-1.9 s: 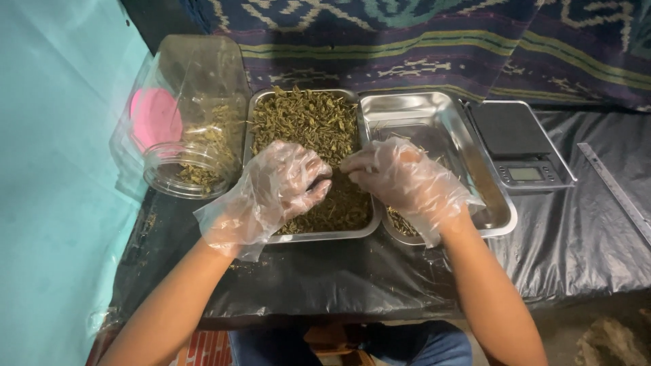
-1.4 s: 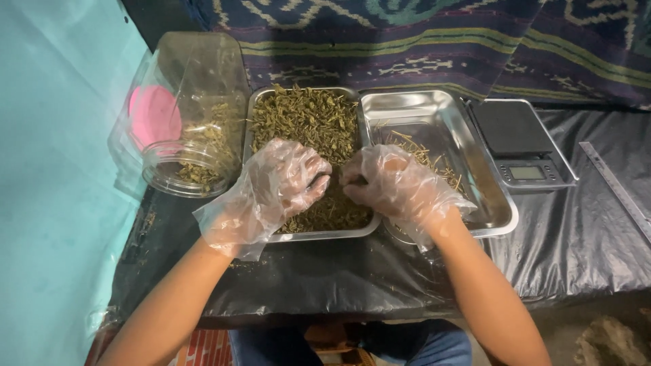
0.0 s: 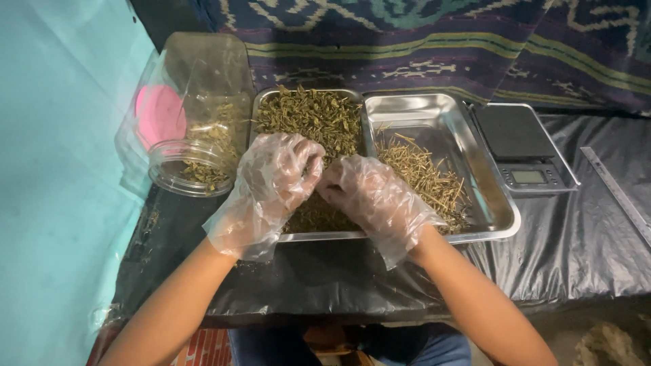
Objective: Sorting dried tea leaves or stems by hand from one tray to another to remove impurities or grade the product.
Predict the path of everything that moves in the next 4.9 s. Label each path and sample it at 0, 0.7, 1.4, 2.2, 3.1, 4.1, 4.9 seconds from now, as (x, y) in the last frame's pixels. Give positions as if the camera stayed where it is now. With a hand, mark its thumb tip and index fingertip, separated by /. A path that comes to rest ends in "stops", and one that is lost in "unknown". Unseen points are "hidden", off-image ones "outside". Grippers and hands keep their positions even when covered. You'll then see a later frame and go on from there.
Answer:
small handful of dried tea leaves: (308, 166) (311, 166) (310, 165) (312, 168) (314, 166) (312, 166) (322, 181)
left hand: (320, 158)/(315, 157) (322, 161)/(316, 160) (307, 165)/(313, 158) (311, 176)/(320, 165) (323, 162)/(314, 166) (322, 160)/(316, 160) (336, 181)/(327, 172)
right hand: (321, 193)/(322, 184) (353, 170)/(348, 171) (368, 181)/(366, 178) (359, 172)/(361, 170) (378, 180)/(385, 179) (342, 196)/(338, 202) (352, 166)/(352, 172)

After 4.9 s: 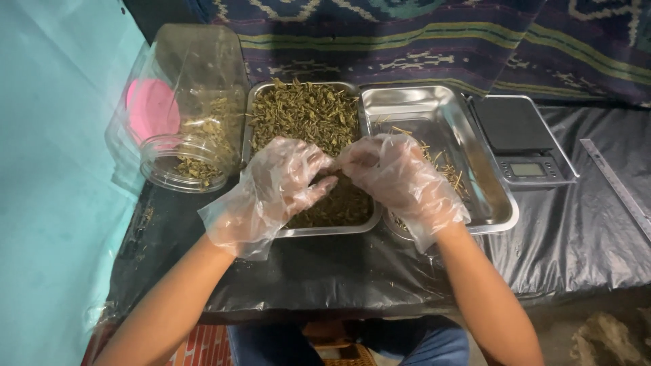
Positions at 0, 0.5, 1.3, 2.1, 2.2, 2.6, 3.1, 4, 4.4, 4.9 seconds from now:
small handful of dried tea leaves: (317, 177) (319, 174) (312, 164) (318, 175) (318, 176) hidden hidden (324, 179) hidden hidden
left hand: (332, 177)/(323, 167) (330, 172)/(318, 169) (323, 160)/(314, 163) (326, 166)/(324, 160) (328, 169)/(323, 161) (341, 168)/(326, 167) (342, 163)/(330, 156) (333, 180)/(331, 162) (272, 202)/(263, 205) (207, 202)/(198, 186)
right hand: (347, 161)/(348, 167) (352, 157)/(350, 162) (348, 178)/(349, 178) (352, 168)/(347, 169) (354, 170)/(349, 171) (348, 172)/(347, 171) (345, 191)/(343, 188) (352, 175)/(348, 179) (352, 159)/(348, 159) (338, 172)/(330, 166)

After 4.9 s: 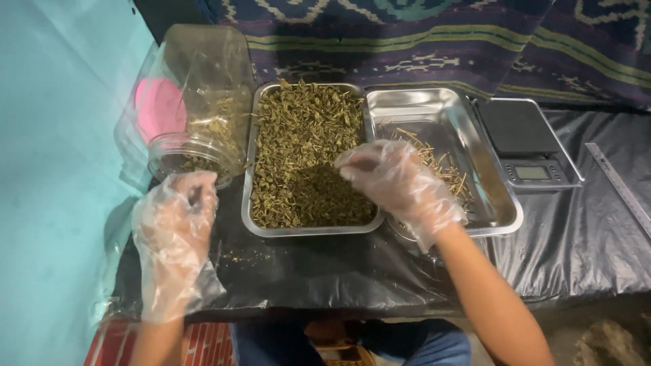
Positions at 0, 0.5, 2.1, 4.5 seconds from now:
left hand: (213, 200)/(204, 183) (291, 171)/(308, 153) (288, 147)/(288, 140) (190, 236)/(196, 181)
right hand: (342, 172)/(334, 166) (316, 189)/(321, 195) (369, 151)/(373, 156) (338, 181)/(344, 194)

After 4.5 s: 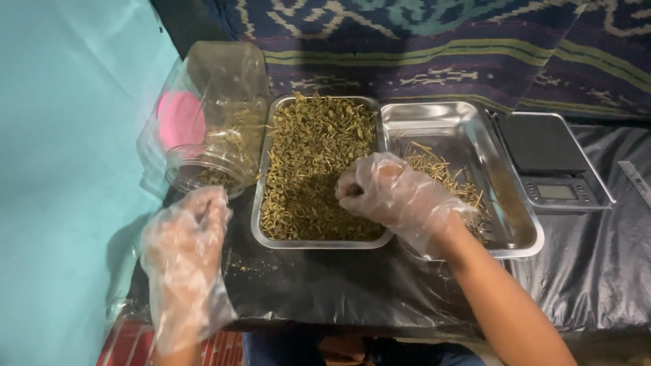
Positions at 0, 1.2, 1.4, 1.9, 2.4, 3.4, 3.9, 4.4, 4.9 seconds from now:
left hand: (202, 242)/(211, 190) (311, 163)/(307, 165) (319, 174)/(310, 163) (314, 176)/(307, 172) (306, 170)/(305, 164) (323, 170)/(312, 167) (317, 180)/(323, 167) (321, 178)/(321, 168) (338, 184)/(334, 162)
right hand: (347, 196)/(352, 209) (315, 199)/(304, 177) (317, 201)/(315, 196) (344, 182)/(341, 180) (316, 204)/(326, 195) (330, 187)/(333, 176) (340, 191)/(338, 192) (328, 206)/(331, 195) (354, 172)/(347, 178)

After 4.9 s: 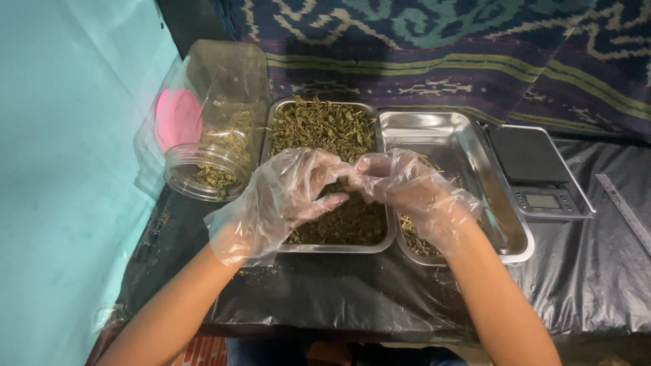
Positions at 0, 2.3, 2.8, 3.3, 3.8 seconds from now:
left hand: (346, 188)/(343, 166) (353, 191)/(335, 183) (346, 186)/(327, 189) (335, 182)/(324, 189) (324, 184)/(324, 181)
right hand: (362, 177)/(353, 182) (361, 179)/(357, 178) (354, 183)/(355, 190) (355, 191)/(353, 194) (377, 199)/(376, 191)

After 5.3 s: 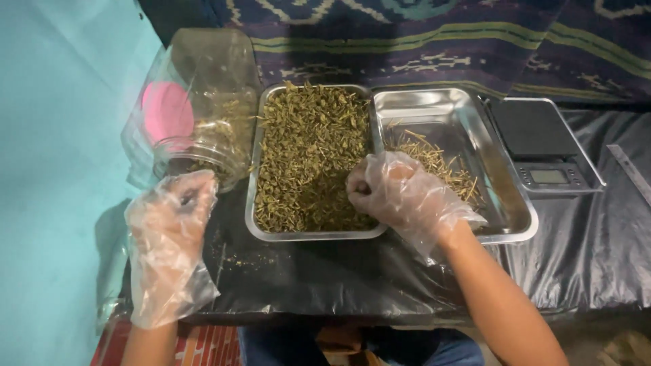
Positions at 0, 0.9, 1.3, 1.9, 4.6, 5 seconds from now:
left hand: (156, 195)/(196, 171) (230, 220)/(208, 222) (222, 250)/(248, 214) (302, 165)/(292, 152) (306, 183)/(315, 171) (336, 190)/(324, 186)
right hand: (356, 189)/(365, 203) (340, 189)/(346, 180) (339, 186)/(345, 176) (286, 190)/(301, 172) (339, 205)/(349, 196) (338, 182)/(347, 187)

